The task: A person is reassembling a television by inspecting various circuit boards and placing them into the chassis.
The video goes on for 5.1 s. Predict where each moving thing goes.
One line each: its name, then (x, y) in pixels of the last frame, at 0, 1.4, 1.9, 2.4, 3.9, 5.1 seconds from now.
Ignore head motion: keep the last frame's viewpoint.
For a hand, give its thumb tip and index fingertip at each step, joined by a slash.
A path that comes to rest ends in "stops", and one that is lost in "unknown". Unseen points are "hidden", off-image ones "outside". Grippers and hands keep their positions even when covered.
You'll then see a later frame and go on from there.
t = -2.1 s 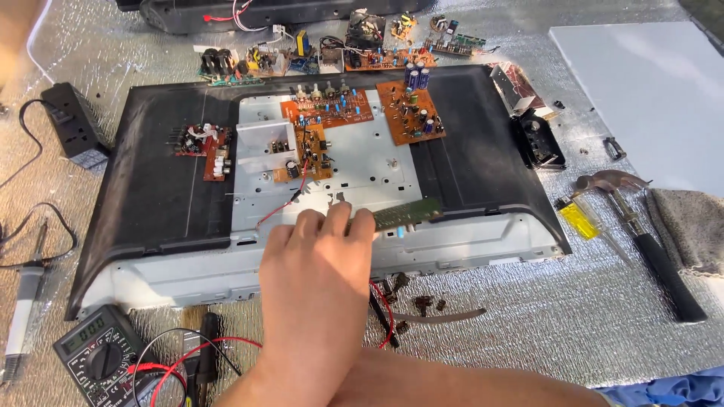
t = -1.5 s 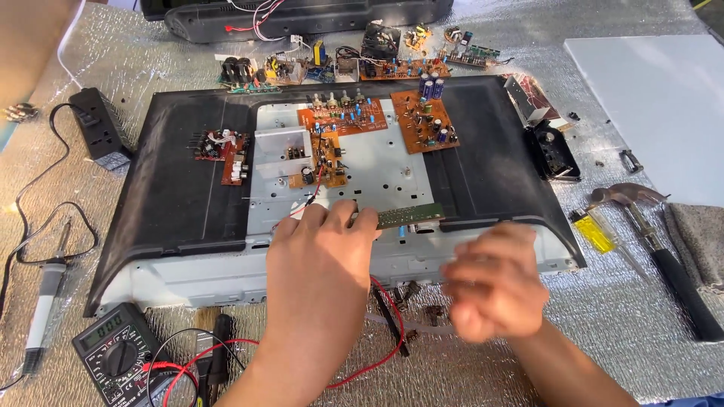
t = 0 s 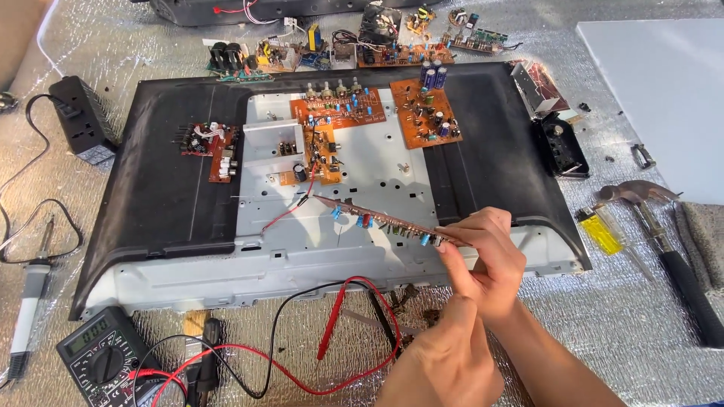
long reddish-brown circuit board with green underside: (390, 223) (383, 257) (377, 242) (372, 240) (358, 247) (380, 239)
right hand: (438, 242)/(442, 236) (449, 282)/(440, 264) (439, 261)/(441, 252) (443, 260)/(436, 253) (426, 270)/(426, 259) (441, 256)/(440, 252)

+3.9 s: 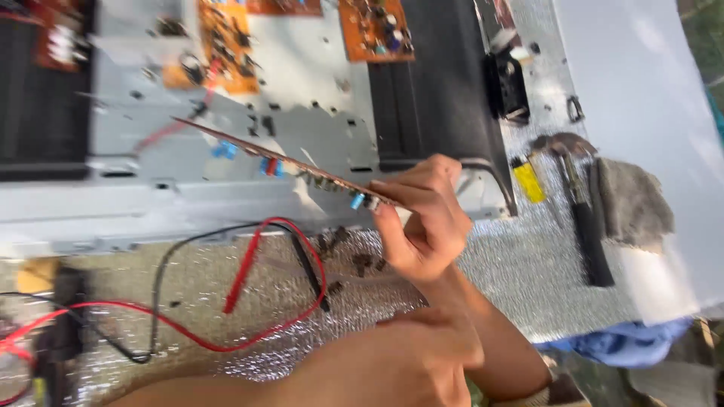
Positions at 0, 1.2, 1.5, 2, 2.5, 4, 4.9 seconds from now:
long reddish-brown circuit board with green underside: (288, 165) (322, 157) (326, 151) (325, 154) (335, 141) (328, 135) (374, 125)
left hand: (413, 357)/(395, 377) (429, 282)/(409, 285) (418, 275)/(406, 265) (524, 311)/(567, 281) (465, 268)/(507, 90) (358, 263)/(346, 297) (399, 113)/outside
right hand: (379, 204)/(378, 190) (402, 188)/(399, 183) (410, 190)/(405, 181) (399, 181)/(395, 177) (414, 181)/(404, 192) (394, 167)/(399, 165) (417, 160)/(410, 156)

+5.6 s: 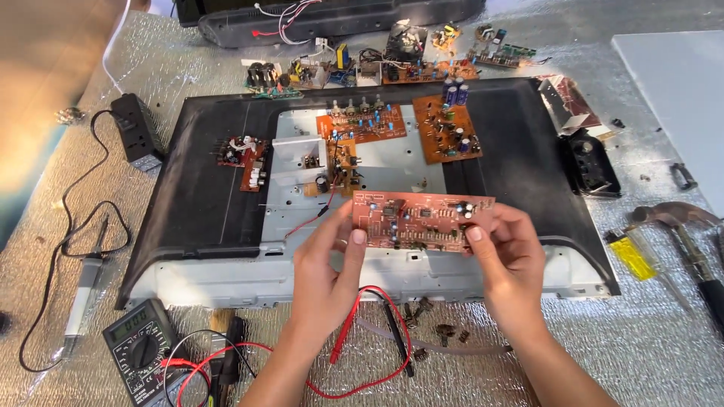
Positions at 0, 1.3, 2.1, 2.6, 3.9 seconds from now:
long reddish-brown circuit board with green underside: (423, 222) (417, 221) (404, 238) (413, 234) (406, 234)
left hand: (358, 234)/(357, 199) (376, 244)/(339, 202) (371, 250)/(335, 222) (376, 247)/(339, 226) (371, 251)/(335, 231)
right hand: (474, 227)/(479, 212) (478, 243)/(493, 210) (462, 263)/(467, 245) (476, 257)/(484, 236) (465, 257)/(473, 235)

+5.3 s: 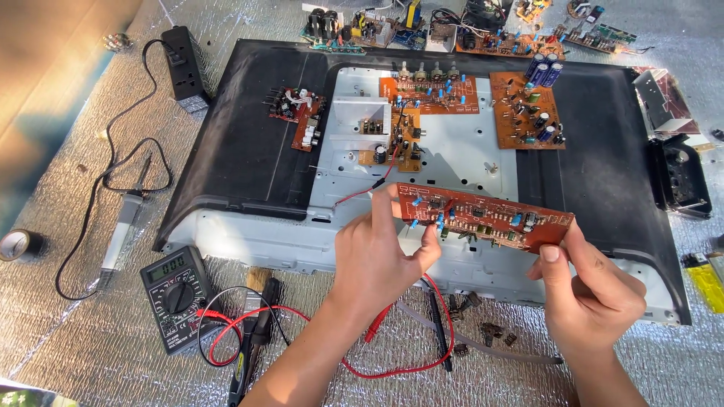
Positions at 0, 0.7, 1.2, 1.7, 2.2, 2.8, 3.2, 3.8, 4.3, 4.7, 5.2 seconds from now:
left hand: (430, 228)/(394, 194) (444, 234)/(410, 190) (445, 237)/(410, 189) (444, 236)/(408, 184) (444, 235)/(413, 179) (445, 237)/(411, 182) (444, 238)/(413, 179) (442, 236)/(416, 181) (443, 238)/(412, 182) (444, 241)/(409, 186) (447, 241)/(417, 185)
right hand: (549, 247)/(567, 221) (550, 234)/(573, 195) (539, 233)/(566, 191) (534, 238)/(566, 192) (536, 246)/(574, 198) (540, 243)/(577, 200) (559, 238)/(575, 196) (543, 237)/(566, 196) (540, 240)/(568, 195) (554, 240)/(572, 197) (546, 246)/(581, 200)

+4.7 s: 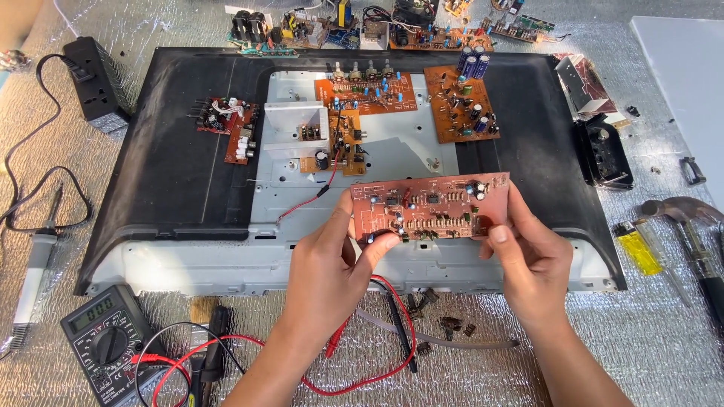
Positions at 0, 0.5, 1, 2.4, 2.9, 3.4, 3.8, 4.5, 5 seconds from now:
long reddish-brown circuit board with green underside: (430, 208) (434, 209) (434, 209) (442, 223) (442, 221) (445, 224) (446, 225) (449, 230) (452, 236)
left hand: (392, 244)/(353, 191) (395, 244)/(360, 190) (388, 243)/(357, 210) (402, 260)/(379, 250) (404, 254)/(385, 251) (405, 258)/(387, 254) (404, 257)/(385, 256) (404, 261)/(382, 259) (408, 266)/(387, 255)
right hand: (497, 230)/(509, 185) (490, 236)/(518, 188) (489, 236)/(505, 227) (507, 236)/(533, 217) (517, 236)/(497, 214) (525, 238)/(499, 216) (501, 241)/(500, 217) (513, 248)/(504, 233) (489, 261)/(502, 240)

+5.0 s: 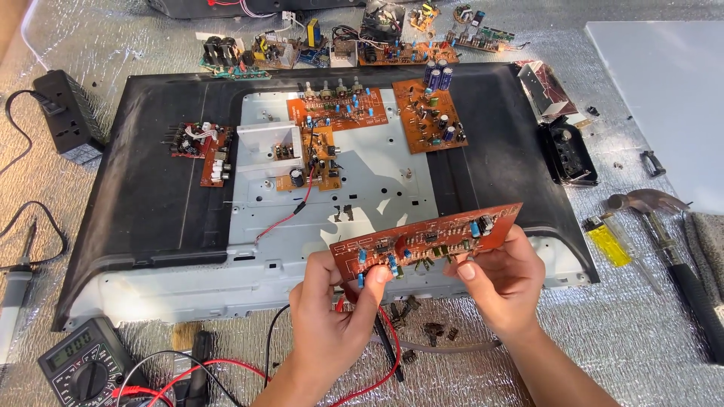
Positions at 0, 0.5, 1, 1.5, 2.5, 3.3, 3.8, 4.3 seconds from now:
right hand: (462, 265)/(472, 244) (476, 258)/(474, 247) (458, 263)/(471, 238) (462, 260)/(470, 240) (461, 263)/(477, 247) (447, 268)/(471, 242) (452, 266)/(487, 258) (464, 269)/(479, 249)

